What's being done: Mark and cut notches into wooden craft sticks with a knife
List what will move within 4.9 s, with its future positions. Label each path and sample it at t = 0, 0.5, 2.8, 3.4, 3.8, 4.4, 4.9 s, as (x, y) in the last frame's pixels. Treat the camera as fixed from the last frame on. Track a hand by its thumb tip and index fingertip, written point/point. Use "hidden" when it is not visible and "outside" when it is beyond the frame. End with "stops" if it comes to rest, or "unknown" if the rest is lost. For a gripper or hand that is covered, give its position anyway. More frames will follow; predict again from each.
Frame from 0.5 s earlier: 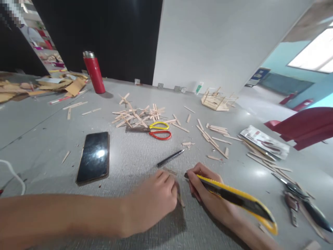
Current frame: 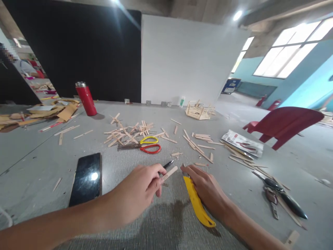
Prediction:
large yellow utility knife: (197, 201) (197, 197) (216, 176) (206, 167) (192, 177) (188, 165) (200, 175)
wooden craft stick with a cut slot: (169, 174) (167, 165) (158, 208) (158, 208) (156, 205) (152, 201) (152, 197)
left hand: (162, 177)/(164, 186) (167, 167)/(166, 176) (135, 160)/(156, 143) (152, 184)/(167, 185) (164, 228)/(170, 213) (167, 223)/(165, 204) (168, 226)/(164, 207)
right hand: (194, 179)/(179, 172) (195, 178)/(178, 166) (188, 171)/(183, 167) (200, 176)/(195, 171) (209, 196)/(189, 183) (193, 175)/(181, 169) (183, 182)/(167, 169)

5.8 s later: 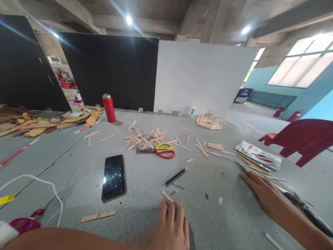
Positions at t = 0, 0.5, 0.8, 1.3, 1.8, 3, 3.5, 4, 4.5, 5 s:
wooden craft stick with a cut slot: (169, 198) (171, 196) (172, 197) (173, 198) (170, 192) hidden (172, 199) (171, 199) (171, 200) (181, 199)
slim gold and black craft knife: (255, 162) (255, 162) (255, 162) (255, 162) (255, 162) (255, 162) (255, 162) (255, 162) (255, 162) (249, 156)
black smartphone: (114, 177) (114, 177) (114, 177) (114, 177) (114, 174) hidden (98, 158) stops
scissors with red and yellow handles: (156, 151) (156, 151) (156, 151) (156, 151) (156, 151) (156, 151) (160, 150) (165, 154) (164, 157) (164, 157)
left hand: (187, 227)/(180, 210) (190, 226)/(181, 207) (191, 227)/(181, 208) (187, 225)/(180, 211) (191, 237)/(179, 230) unknown

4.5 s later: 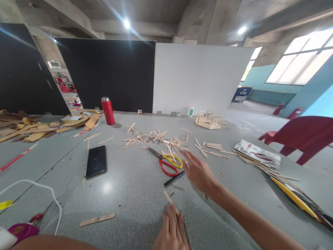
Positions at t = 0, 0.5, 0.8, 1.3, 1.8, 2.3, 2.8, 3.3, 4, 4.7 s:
wooden craft stick with a cut slot: (171, 201) (180, 200) (188, 217) (185, 211) (191, 211) (189, 205) (190, 203) stops
slim gold and black craft knife: (255, 160) (248, 154) (244, 151) (237, 145) (235, 193) (222, 203) (224, 205) (223, 211) (220, 218) (225, 218)
left hand: (185, 229)/(179, 216) (190, 227)/(187, 215) (181, 209)/(180, 195) (193, 235)/(192, 215) (187, 234)/(196, 216) (187, 230)/(197, 209) (192, 229)/(198, 201) (192, 239)/(197, 207) (191, 242)/(195, 211) (191, 238)/(195, 212)

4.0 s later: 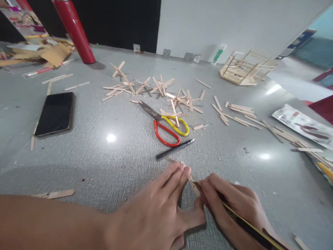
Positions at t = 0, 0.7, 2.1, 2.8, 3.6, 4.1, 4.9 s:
large yellow utility knife: (324, 169) (324, 169) (324, 169) (324, 169) (324, 169) (324, 169) (314, 160)
wooden craft stick with a cut slot: (194, 187) (194, 186) (187, 184) (204, 217) (194, 196) stops
slim gold and black craft knife: (243, 222) (254, 225) (275, 219) (266, 211) (270, 220) (265, 226) (226, 196)
left hand: (184, 232)/(200, 201) (185, 229)/(200, 202) (183, 211)/(182, 194) (199, 240)/(199, 234) (195, 244)/(212, 201) (197, 248)/(206, 199) (196, 245)/(203, 202)
right hand: (201, 183)/(211, 204) (202, 183)/(214, 207) (206, 173)/(213, 195) (205, 170)/(209, 177) (197, 180)/(212, 206) (200, 179)/(206, 193) outside/(326, 182)

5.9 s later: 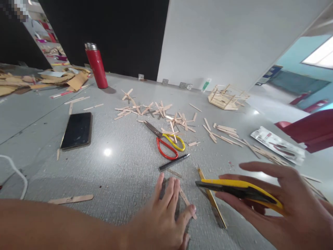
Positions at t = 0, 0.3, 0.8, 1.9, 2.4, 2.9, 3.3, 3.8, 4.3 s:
large yellow utility knife: (242, 190) (239, 181) (245, 203) hidden (227, 217) (231, 211) (231, 211) (228, 216) (232, 215)
left hand: (190, 234)/(192, 201) (189, 233)/(193, 202) (186, 229)/(195, 196) (189, 236)/(190, 196) (188, 233)/(186, 197) (187, 235)/(191, 196) (187, 233)/(190, 196) (188, 234)/(186, 197) (186, 235)/(185, 196)
right hand: (224, 184)/(236, 169) (208, 174)/(215, 178) (192, 185)/(196, 198) unknown

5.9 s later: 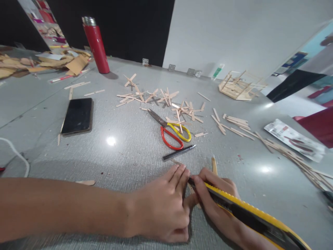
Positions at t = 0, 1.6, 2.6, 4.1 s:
large yellow utility knife: (250, 216) (250, 216) hidden (290, 214)
wooden craft stick with a cut slot: (192, 191) (192, 190) (193, 191) (216, 180)
left hand: (189, 225)/(188, 190) (189, 223)/(190, 189) (190, 223)/(193, 188) (207, 179)/(197, 193)

